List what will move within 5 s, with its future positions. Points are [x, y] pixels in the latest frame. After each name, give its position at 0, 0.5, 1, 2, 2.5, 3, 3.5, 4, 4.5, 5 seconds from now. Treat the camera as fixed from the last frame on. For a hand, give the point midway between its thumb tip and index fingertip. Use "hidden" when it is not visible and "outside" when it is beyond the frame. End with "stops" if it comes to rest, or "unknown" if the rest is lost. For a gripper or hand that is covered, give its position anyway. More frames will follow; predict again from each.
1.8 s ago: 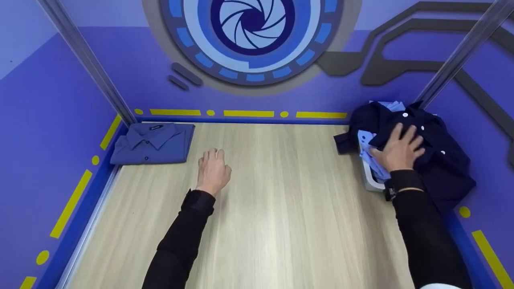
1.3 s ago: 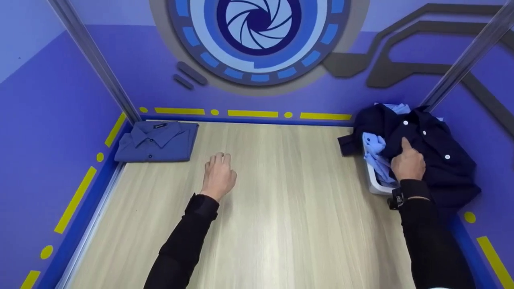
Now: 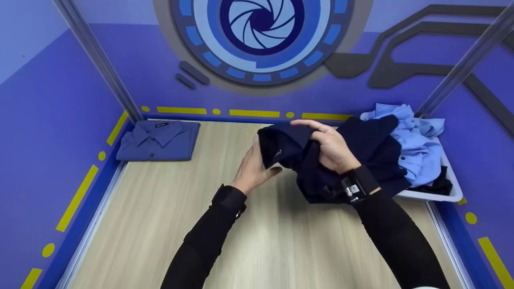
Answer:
dark navy button-up shirt: [341, 159] [300, 176] [290, 177] [283, 162] [281, 159] [278, 176] [275, 183] [273, 179] [273, 187] [270, 177]
left hand: [273, 154] [254, 137] [260, 129] [212, 138] [231, 135] [214, 169] [221, 167] [220, 142] [217, 145] [227, 122]
right hand: [302, 133] [305, 129] [295, 158] [315, 147] [326, 138] [324, 160] [334, 173] [331, 142] [330, 151] [323, 131]

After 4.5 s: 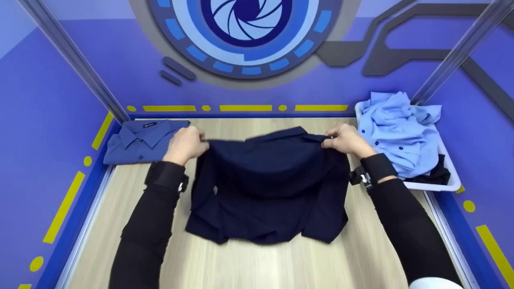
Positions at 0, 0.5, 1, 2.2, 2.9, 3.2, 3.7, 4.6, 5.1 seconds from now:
dark navy button-up shirt: [267, 186] [264, 176] [263, 178] [268, 176] [268, 177] [267, 178] [263, 195] [262, 179] [262, 179]
left hand: [206, 147] [215, 121] [240, 205] [238, 177] [241, 194] [254, 204] [255, 213] [250, 193] [276, 204]
right hand: [325, 146] [316, 125] [316, 201] [330, 172] [311, 206] [314, 195] [306, 199] [303, 184] [315, 187]

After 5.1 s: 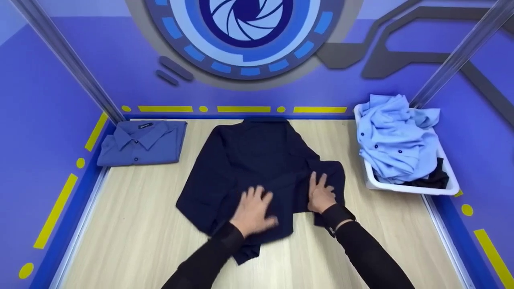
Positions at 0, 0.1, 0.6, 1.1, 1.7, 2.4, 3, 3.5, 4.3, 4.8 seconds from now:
dark navy button-up shirt: [260, 181] [260, 182] [259, 183] [261, 202] stops
left hand: [274, 207] [276, 219] [269, 221] [264, 264] [196, 198] [183, 198] [185, 168] [258, 186] [238, 210] [268, 225]
right hand: [314, 190] [318, 189] [340, 185] [348, 209] [330, 187] [333, 197] [331, 198] [308, 192] [271, 204] [266, 203]

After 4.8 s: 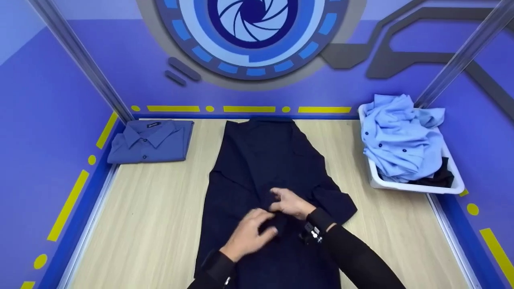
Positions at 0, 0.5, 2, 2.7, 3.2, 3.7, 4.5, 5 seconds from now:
dark navy button-up shirt: [267, 202] [269, 201] [283, 201] stops
left hand: [272, 221] [215, 227] [251, 264] [239, 271] unknown
right hand: [271, 200] [302, 144] [334, 122] [327, 129] [325, 132] [299, 159] [259, 236] [279, 219]

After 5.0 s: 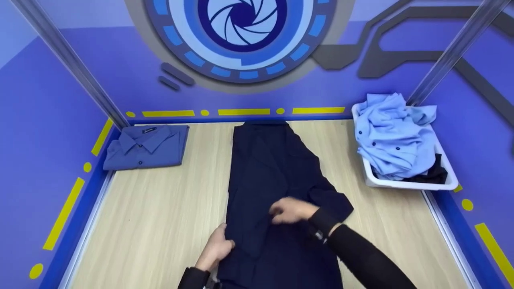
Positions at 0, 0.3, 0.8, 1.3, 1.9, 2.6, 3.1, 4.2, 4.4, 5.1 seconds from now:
left hand: [233, 236] [234, 245] [237, 254] [243, 237] [256, 245] [258, 244] [284, 221] [267, 229] [267, 224] [273, 204]
right hand: [275, 220] [299, 203] [323, 190] [331, 194] [343, 188] [330, 185] [293, 178] [302, 197] [297, 198] [296, 195]

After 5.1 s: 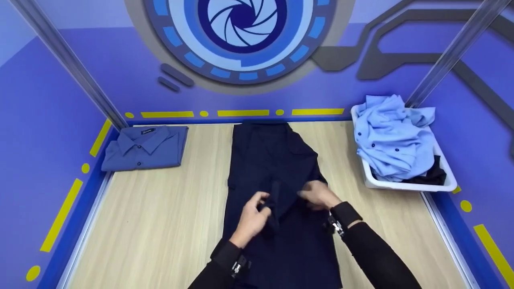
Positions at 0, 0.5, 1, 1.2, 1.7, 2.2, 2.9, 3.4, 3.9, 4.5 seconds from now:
dark navy button-up shirt: [276, 204] [275, 204] [265, 203] [264, 203] [264, 204] [264, 204] [264, 205] [264, 205] [262, 205] [260, 202]
left hand: [273, 206] [261, 182] [244, 146] [242, 140] [244, 156] [286, 229] [242, 264] [250, 236] [282, 232] [234, 157]
right hand: [296, 196] [319, 213] [285, 209] [275, 227] unknown

